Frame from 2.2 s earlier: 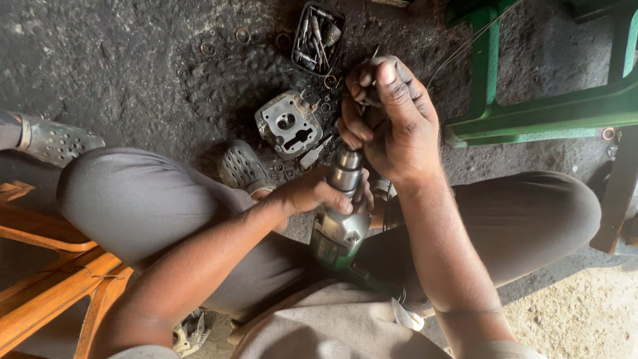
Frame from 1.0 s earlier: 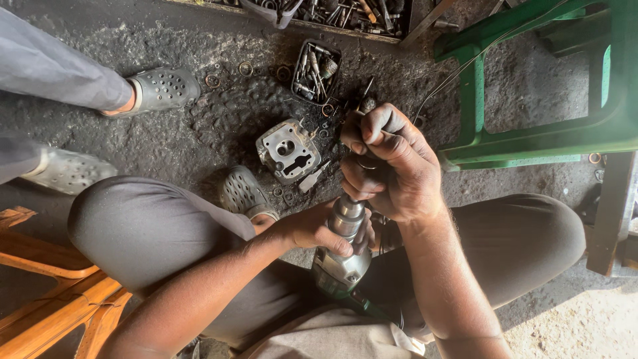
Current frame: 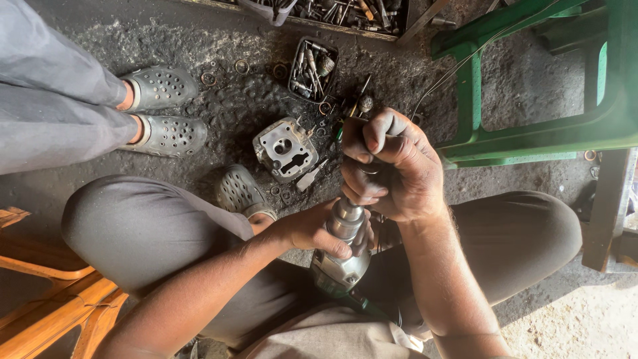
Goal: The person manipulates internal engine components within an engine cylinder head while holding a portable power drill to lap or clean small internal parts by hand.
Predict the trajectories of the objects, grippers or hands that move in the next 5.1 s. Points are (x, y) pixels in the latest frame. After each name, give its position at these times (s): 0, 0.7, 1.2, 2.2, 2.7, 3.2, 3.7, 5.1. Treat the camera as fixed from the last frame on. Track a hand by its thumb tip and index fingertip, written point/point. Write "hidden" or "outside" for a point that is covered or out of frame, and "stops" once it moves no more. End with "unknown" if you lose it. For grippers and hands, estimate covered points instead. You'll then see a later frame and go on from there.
steel engine valve: (369, 171) (368, 171) (368, 171) (358, 178) (357, 178) (365, 184) (370, 173) (368, 180)
small dark scraper piece: (379, 152) (370, 157) (366, 158) hidden hidden (380, 138) (367, 153) (369, 159)
left hand: (347, 260)/(368, 234) (348, 260)/(369, 234) (347, 256)/(367, 222) (343, 256)/(365, 236) (344, 253)/(366, 233) (348, 265)/(354, 249) (347, 264)/(372, 234) (346, 264)/(369, 238)
right hand: (381, 144)/(382, 147) (375, 148)/(378, 146) (369, 148)/(367, 149) (365, 149)/(349, 166) (353, 152)/(351, 161) (394, 114)/(374, 115) (379, 140)/(367, 138) (379, 147)/(374, 147)

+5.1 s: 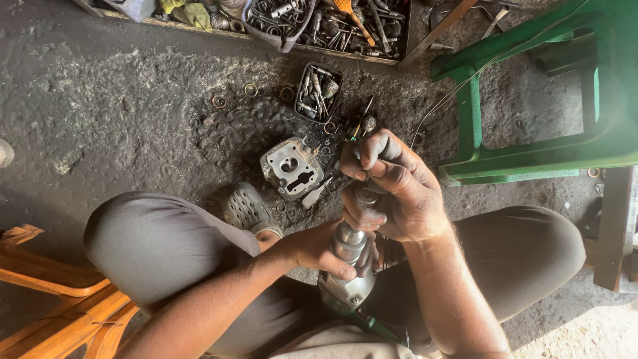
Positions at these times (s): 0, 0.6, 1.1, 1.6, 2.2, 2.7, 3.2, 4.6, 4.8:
green and silver power drill: (346, 285) (346, 286) (346, 288) (346, 288) (346, 288) (356, 303) (353, 302) (349, 291) (349, 290)
steel engine valve: (370, 195) (369, 197) (370, 195) (371, 195) (371, 198) (375, 258) (374, 249) (369, 223) (371, 222)
small dark scraper piece: (371, 177) (368, 178) (365, 175) (367, 176) (369, 179) (388, 149) hidden (381, 176) (382, 174)
left hand: (349, 278)/(372, 252) (352, 279)/(376, 248) (350, 281)/(375, 256) (349, 283)/(376, 259) (349, 283)/(373, 262) (350, 311)/(376, 292) (355, 308)/(376, 288) (354, 291)/(367, 278) (354, 290)/(368, 277)
right hand: (380, 166)/(375, 165) (376, 167)/(374, 167) (373, 164)/(370, 163) (377, 163)/(372, 163) (379, 169)/(375, 171) (407, 149)/(387, 145) (375, 221)/(355, 243) (379, 192)/(371, 218) (386, 194)/(376, 216)

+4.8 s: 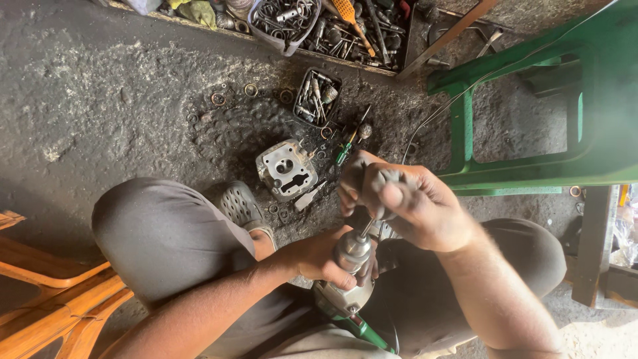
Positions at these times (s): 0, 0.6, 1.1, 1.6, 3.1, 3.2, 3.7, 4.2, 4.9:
green and silver power drill: (345, 291) (346, 291) (346, 292) (346, 291) (341, 278) (338, 276) (341, 285) (337, 285) (339, 276)
steel engine valve: (369, 225) (379, 216) (378, 217) (377, 215) (345, 203) (339, 199) (368, 199) (366, 191) (351, 189)
left hand: (350, 292)/(364, 279) (353, 288)/(376, 257) (352, 290)/(370, 271) (353, 289)/(373, 269) (340, 274)/(344, 261) (338, 269)/(343, 258) (347, 276)/(366, 254) (345, 271)/(361, 252) (344, 256)/(356, 239)
right hand: (396, 195)/(382, 217) (394, 192)/(373, 195) (386, 187)/(374, 189) (383, 187)/(371, 188) (333, 125)/(331, 127) (328, 132)/(333, 129) unknown

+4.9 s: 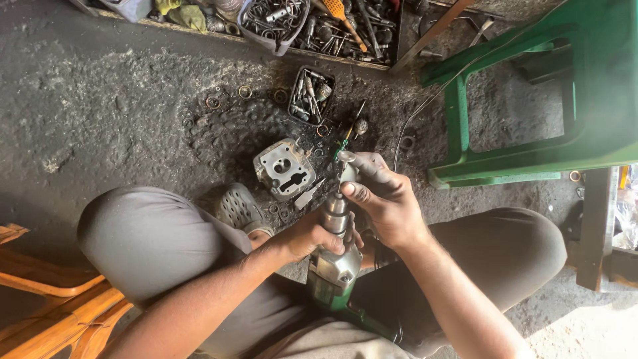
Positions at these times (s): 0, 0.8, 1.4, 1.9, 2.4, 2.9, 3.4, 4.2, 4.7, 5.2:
green and silver power drill: (334, 269) (335, 267) (336, 267) (335, 268) (336, 270) (335, 270) (334, 268) (331, 271) (331, 277) (335, 294)
steel engine valve: (342, 182) (343, 171) (343, 164) (340, 168) (345, 165) (349, 160) (345, 170) (339, 175) (345, 182) (353, 226)
gray-green sandpaper piece: (348, 171) (347, 153) (344, 163) (340, 167) (343, 169) (346, 159) (352, 156) (345, 160) (351, 164) (352, 215)
left hand: (338, 249)/(349, 232) (338, 247)/(349, 233) (339, 246)/(348, 237) (339, 247)/(348, 236) (339, 247)/(353, 225) (341, 245)/(356, 222) (339, 244)/(354, 225) (337, 247)/(345, 237) (340, 258)/(349, 245) (338, 290)/(348, 279)
right hand: (346, 189)/(344, 157) (353, 166)/(345, 144) (345, 174)/(330, 148) (346, 164)/(332, 160) (336, 172)/(329, 175) (345, 162)/(335, 158) (348, 168)/(351, 140) (348, 166)/(342, 151) (355, 173)/(349, 163) (370, 216)/(355, 210)

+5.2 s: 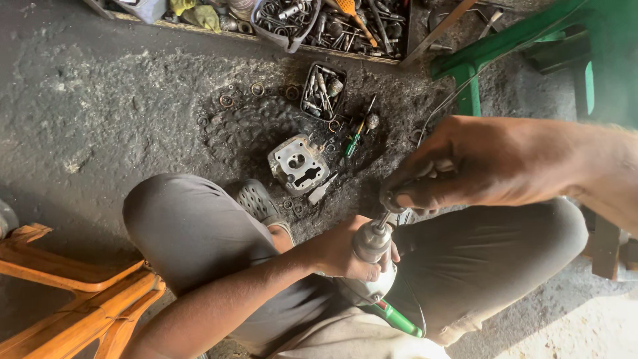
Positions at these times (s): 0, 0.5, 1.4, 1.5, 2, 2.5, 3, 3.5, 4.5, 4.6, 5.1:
green and silver power drill: (371, 281) (367, 279) (370, 284) (370, 285) (372, 285) (371, 281) (362, 262) (359, 244) stops
steel engine valve: (386, 215) (379, 213) (381, 229) (382, 229) (377, 233) (375, 229) (362, 173) (344, 154) (343, 139) (340, 139) (349, 144)
gray-green sandpaper piece: (392, 201) (373, 200) (374, 218) (377, 218) (371, 218) (367, 217) (365, 127) (355, 109) (334, 73) stops
left hand: (374, 277)/(383, 267) (372, 273)/(377, 261) (373, 284)/(376, 269) (374, 284)/(377, 269) (376, 282)/(378, 269) (377, 278)/(379, 265) (377, 240)/(374, 232) (368, 217)/(364, 210) (347, 187)/(356, 192) (331, 179)/(348, 184) (328, 182)/(344, 178)
right hand: (412, 201)/(392, 198) (379, 205)/(371, 201) (399, 228)/(365, 214) (394, 228)/(367, 218) (377, 229)/(366, 229) (379, 224)/(367, 223) (359, 141)/(365, 157) (389, 226)/(399, 217) (354, 181)/(364, 154) (344, 180)/(347, 173) (343, 177)/(337, 180)

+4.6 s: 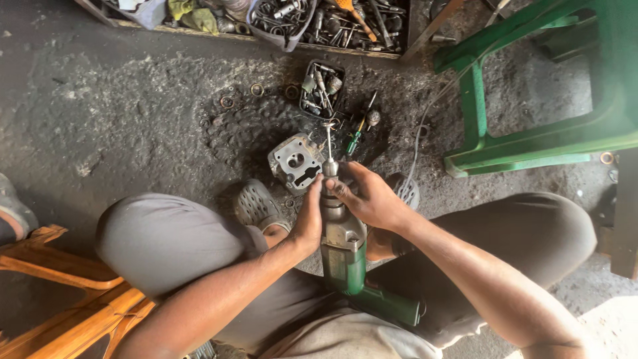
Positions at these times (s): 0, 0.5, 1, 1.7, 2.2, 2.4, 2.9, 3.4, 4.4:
steel engine valve: (329, 141) (338, 146) (321, 149) (307, 151) (312, 150) (315, 151) (315, 141) (313, 143) (333, 115)
left hand: (319, 182)/(339, 186) (317, 185)/(335, 180) (328, 184)/(335, 185) (339, 189)/(334, 186) (343, 186)/(337, 184) (347, 186)/(339, 187) (349, 180)/(342, 185) (340, 171)/(335, 176) (326, 118)/(343, 103)
right hand: (328, 185)/(335, 176) (327, 181)/(324, 184) (329, 228)/(343, 173) (324, 251)/(332, 194) (326, 248)/(324, 219) (329, 248)/(323, 228) (324, 244)/(316, 226) (325, 234)/(332, 200) (327, 241)/(337, 206)

